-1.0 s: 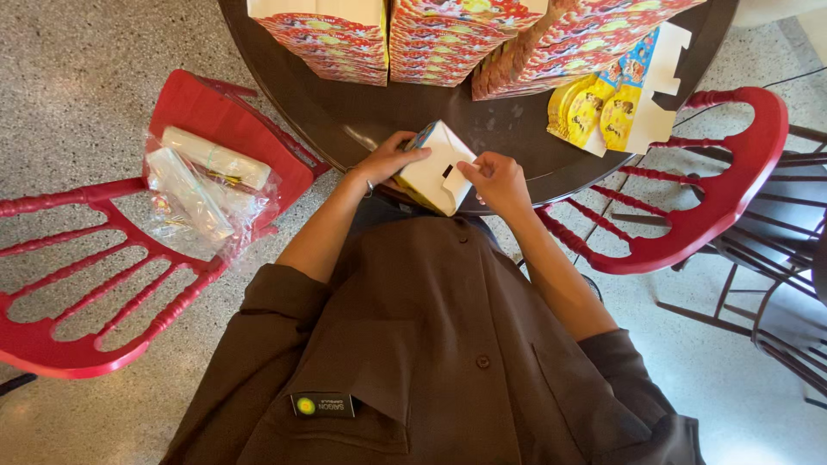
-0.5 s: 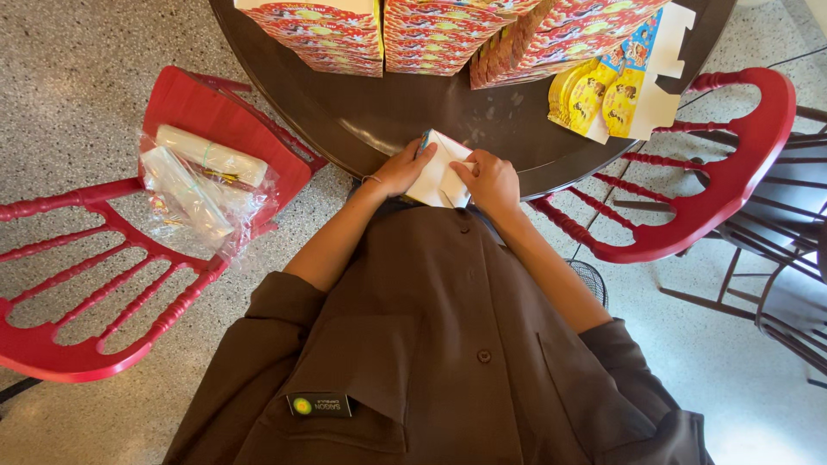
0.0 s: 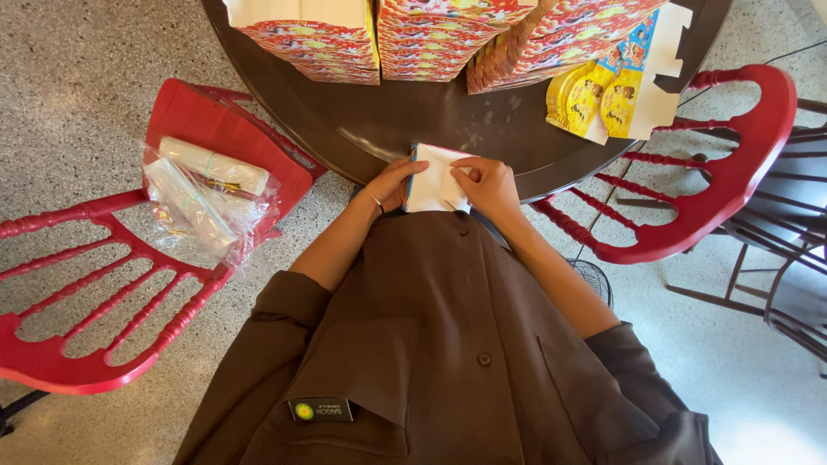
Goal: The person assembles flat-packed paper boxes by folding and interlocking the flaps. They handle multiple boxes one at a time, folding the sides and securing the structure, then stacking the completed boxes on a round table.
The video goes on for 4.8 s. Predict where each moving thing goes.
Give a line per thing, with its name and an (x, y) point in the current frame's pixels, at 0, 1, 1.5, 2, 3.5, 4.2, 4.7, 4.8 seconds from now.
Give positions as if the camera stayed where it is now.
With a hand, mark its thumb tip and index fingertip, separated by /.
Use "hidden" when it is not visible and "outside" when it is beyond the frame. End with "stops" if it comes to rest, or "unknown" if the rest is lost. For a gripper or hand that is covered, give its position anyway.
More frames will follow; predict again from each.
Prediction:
colorful printed paper box: (438, 180) (442, 178) (440, 180) (438, 193) (437, 221) (445, 209) (443, 188) (444, 196)
left hand: (424, 161)/(435, 160) (423, 151)/(422, 131) (429, 151)/(432, 136) (414, 157)/(424, 147) (430, 176)/(439, 174) (429, 203)/(423, 163) (420, 209)/(389, 157) (413, 218)/(382, 161)
right hand: (454, 172)/(455, 167) (480, 172)/(481, 148) (470, 167)/(489, 131) (470, 189)/(491, 148) (485, 199)/(483, 178) (469, 195)/(479, 154) (469, 180)/(459, 138) (484, 198)/(464, 147)

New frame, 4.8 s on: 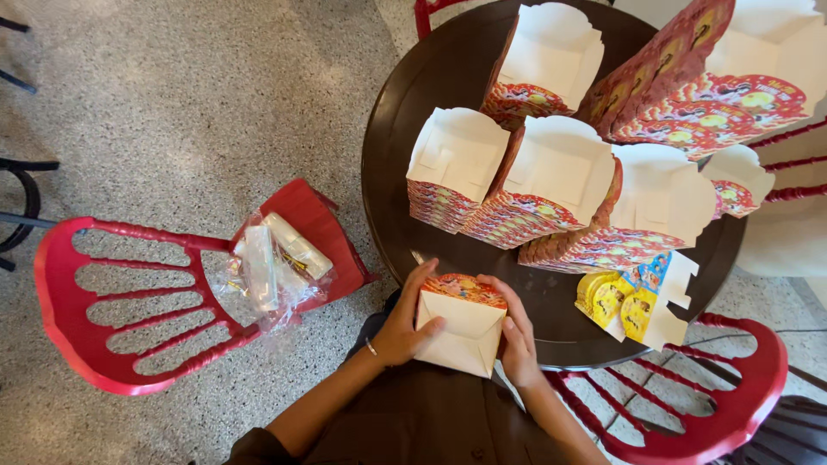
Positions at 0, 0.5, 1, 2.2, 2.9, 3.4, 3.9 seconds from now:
colorful printed paper box: (460, 325) (500, 197) (499, 141) (499, 158) (493, 158) (488, 163) (445, 154)
left hand: (439, 320)/(429, 268) (433, 183)/(476, 170) (461, 231)/(419, 144) (451, 232)/(477, 171) (483, 222)/(451, 144) (470, 219)/(445, 152) (387, 248)/(382, 223)
right hand: (502, 319)/(494, 278) (501, 294)/(510, 260) (496, 209)/(494, 195) (486, 232)/(487, 205) (483, 210)/(486, 207) (467, 216)/(464, 190) (665, 298)/(664, 291)

